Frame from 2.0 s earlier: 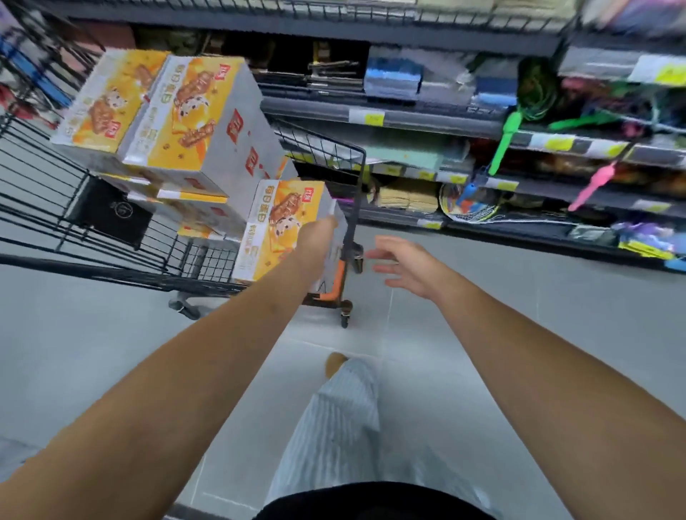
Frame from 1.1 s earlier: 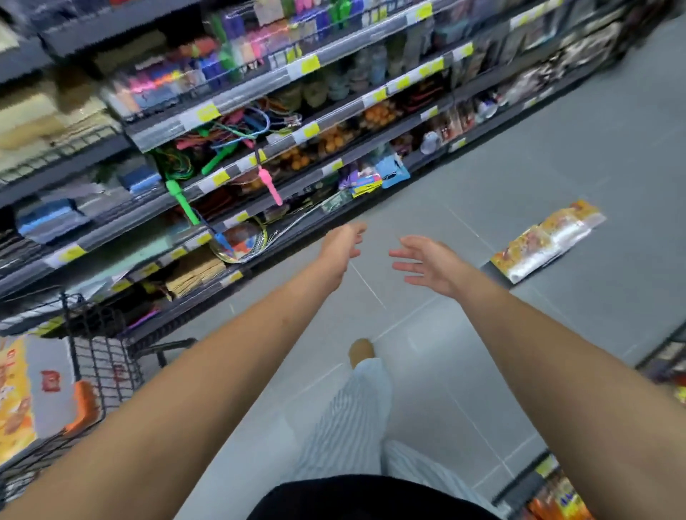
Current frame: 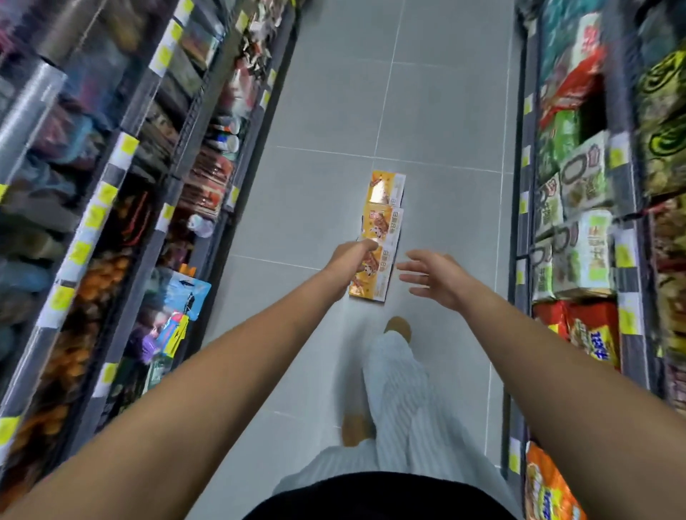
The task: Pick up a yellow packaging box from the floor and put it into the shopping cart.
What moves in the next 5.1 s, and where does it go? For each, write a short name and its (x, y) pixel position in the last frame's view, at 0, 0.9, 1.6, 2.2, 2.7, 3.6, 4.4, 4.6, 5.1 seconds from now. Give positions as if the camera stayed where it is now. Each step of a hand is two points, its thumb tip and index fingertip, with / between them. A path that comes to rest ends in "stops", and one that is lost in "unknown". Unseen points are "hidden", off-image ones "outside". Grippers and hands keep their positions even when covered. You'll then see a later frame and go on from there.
yellow and white snack box: (371, 278) (371, 278) (373, 266) (363, 226) (270, 259) outside outside outside outside
left hand: (377, 243)/(377, 249) (376, 228)/(363, 231) (369, 247)/(367, 253) (336, 208)/(334, 221) (245, 263)/(232, 273) outside outside outside outside
right hand: (406, 254)/(403, 258) (387, 235)/(396, 240) (373, 255)/(376, 259) (372, 204)/(370, 211) (271, 237)/(281, 247) outside outside outside outside

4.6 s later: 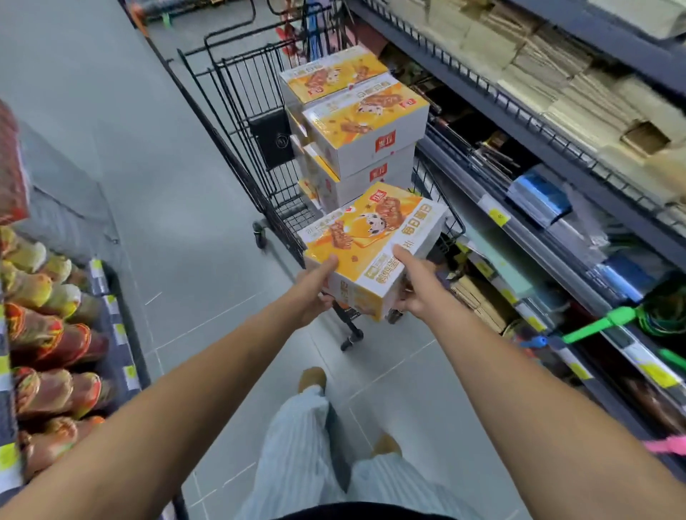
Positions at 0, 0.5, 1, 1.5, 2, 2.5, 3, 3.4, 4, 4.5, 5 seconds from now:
yellow and white snack box: (375, 241) (368, 205) (364, 202) (360, 222) stops
left hand: (340, 258)/(337, 275) (327, 209)/(320, 215) (343, 210)/(318, 216) (513, 408)/(491, 400) outside unknown
right hand: (389, 246)/(404, 258) (365, 218)/(380, 235) (400, 225)/(401, 237) (561, 446)/(537, 431) outside unknown

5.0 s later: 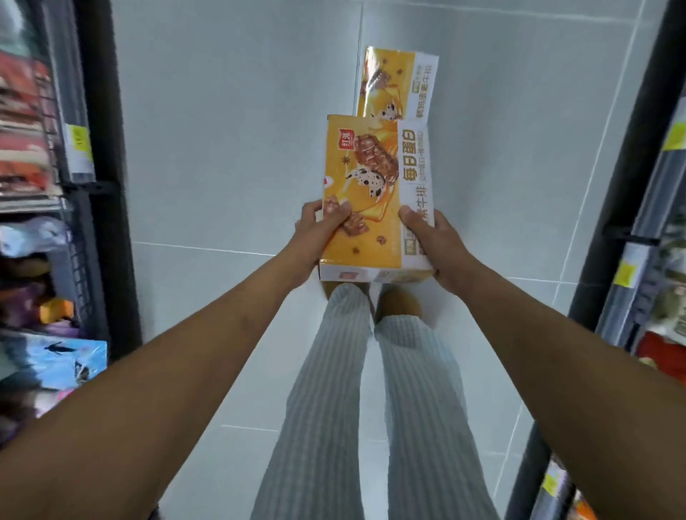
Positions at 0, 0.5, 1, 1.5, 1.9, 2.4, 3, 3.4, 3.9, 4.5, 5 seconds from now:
yellow and white snack box: (377, 197) (293, 424) outside outside outside outside outside outside outside hidden hidden
left hand: (357, 198)/(333, 205) (239, 474)/(243, 390) outside outside outside outside outside outside outside unknown
right hand: (396, 210)/(400, 211) (347, 410)/(351, 401) outside outside outside outside outside outside outside unknown

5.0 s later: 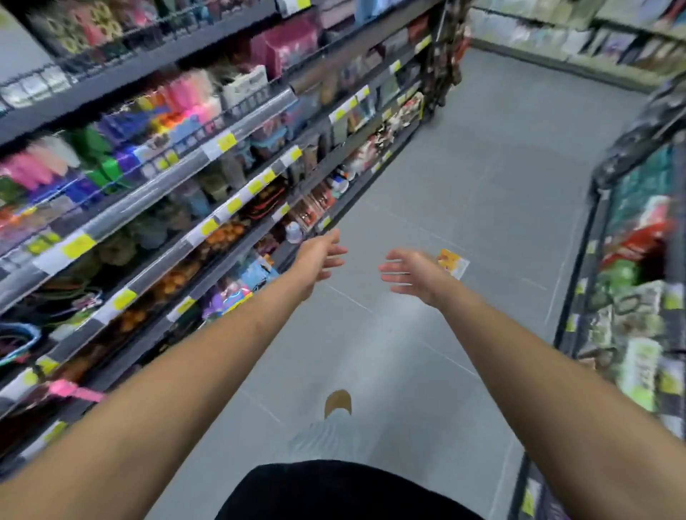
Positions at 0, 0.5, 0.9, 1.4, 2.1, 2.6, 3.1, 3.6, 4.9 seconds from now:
yellow and white snack box: (452, 264) (452, 264) (452, 264) (452, 264) (451, 268) (459, 251) (466, 212) (411, 229) outside
left hand: (338, 229)/(345, 243) (471, 172)/(472, 181) (515, 168)/(516, 174) (502, 199)/(489, 205) (448, 267)/(437, 268) (453, 247)/(444, 252) (460, 207)/(448, 219) (408, 228)/(387, 241) outside
right hand: (388, 253)/(386, 259) (499, 200)/(495, 202) (540, 192)/(537, 193) (514, 212)/(515, 212) (451, 274)/(452, 281) (465, 255)/(464, 259) (479, 214)/(477, 217) (422, 222)/(417, 240) outside

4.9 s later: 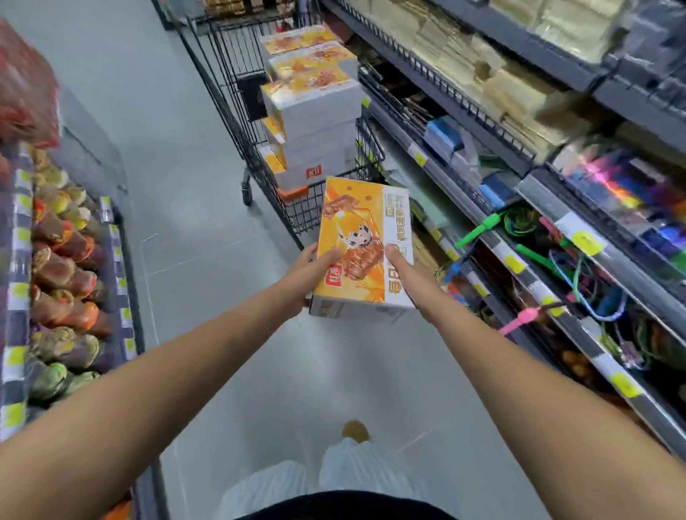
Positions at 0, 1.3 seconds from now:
yellow and white snack box: (363, 248) (304, 53)
left hand: (341, 248)/(332, 248) (285, 55)/(279, 57)
right hand: (389, 246)/(383, 255) (313, 55)/(316, 56)

